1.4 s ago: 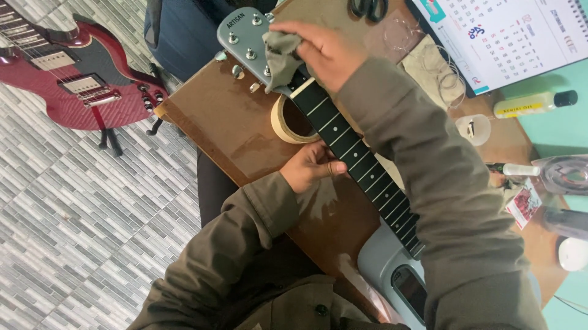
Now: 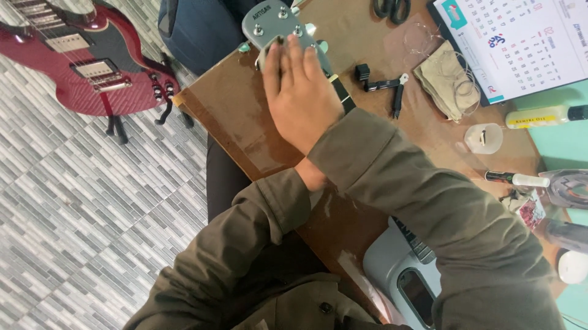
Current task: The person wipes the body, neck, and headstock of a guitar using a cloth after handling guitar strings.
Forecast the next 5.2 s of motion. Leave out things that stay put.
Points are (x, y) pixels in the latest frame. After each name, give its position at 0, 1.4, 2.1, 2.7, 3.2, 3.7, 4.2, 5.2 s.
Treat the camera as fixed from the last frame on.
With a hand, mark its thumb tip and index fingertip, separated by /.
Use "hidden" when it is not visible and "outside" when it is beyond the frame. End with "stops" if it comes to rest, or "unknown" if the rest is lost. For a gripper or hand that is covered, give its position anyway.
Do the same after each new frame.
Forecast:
gray-green wiping cloth: (270, 53) (266, 45) hidden hidden (231, 59) outside outside (312, 26)
gray acoustic guitar with black fretboard: (395, 215) (394, 210) (397, 214) (395, 227) (390, 225) (388, 222) (385, 203) (398, 207)
left hand: (352, 167)/(355, 138) (358, 166)/(370, 144) (357, 167)/(366, 159) (354, 166)/(363, 156) (358, 169)/(371, 157) (358, 166)/(370, 149) (356, 167)/(363, 153) (355, 167)/(360, 149)
right hand: (268, 90)/(272, 48) (267, 27)/(280, 29) (271, 77)/(277, 84) (254, 62)/(266, 72) (251, 53)/(240, 61) (266, 2)/outside outside/(287, 15) (309, 17)/(298, 34)

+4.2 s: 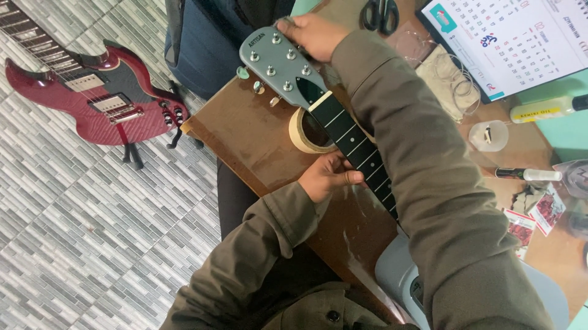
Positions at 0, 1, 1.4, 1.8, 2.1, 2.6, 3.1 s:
gray-green wiping cloth: (287, 24) (308, 47) (317, 57) (324, 75) (323, 74) (298, 72) (336, 44)
gray acoustic guitar with black fretboard: (395, 209) (409, 212) (418, 213) (416, 214) (417, 215) (420, 214) (421, 211)
left hand: (363, 176)/(368, 161) (362, 176)/(366, 158) (364, 174)/(361, 169) (362, 175)/(362, 168) (369, 176)/(370, 161) (369, 177)/(371, 184) (368, 175)/(369, 180)
right hand: (278, 23)/(284, 39) (304, 40)/(295, 55) (312, 61)/(307, 70) (305, 54)/(302, 69) (304, 56)/(312, 75) (315, 88)/(303, 75) (369, 34)/(350, 22)

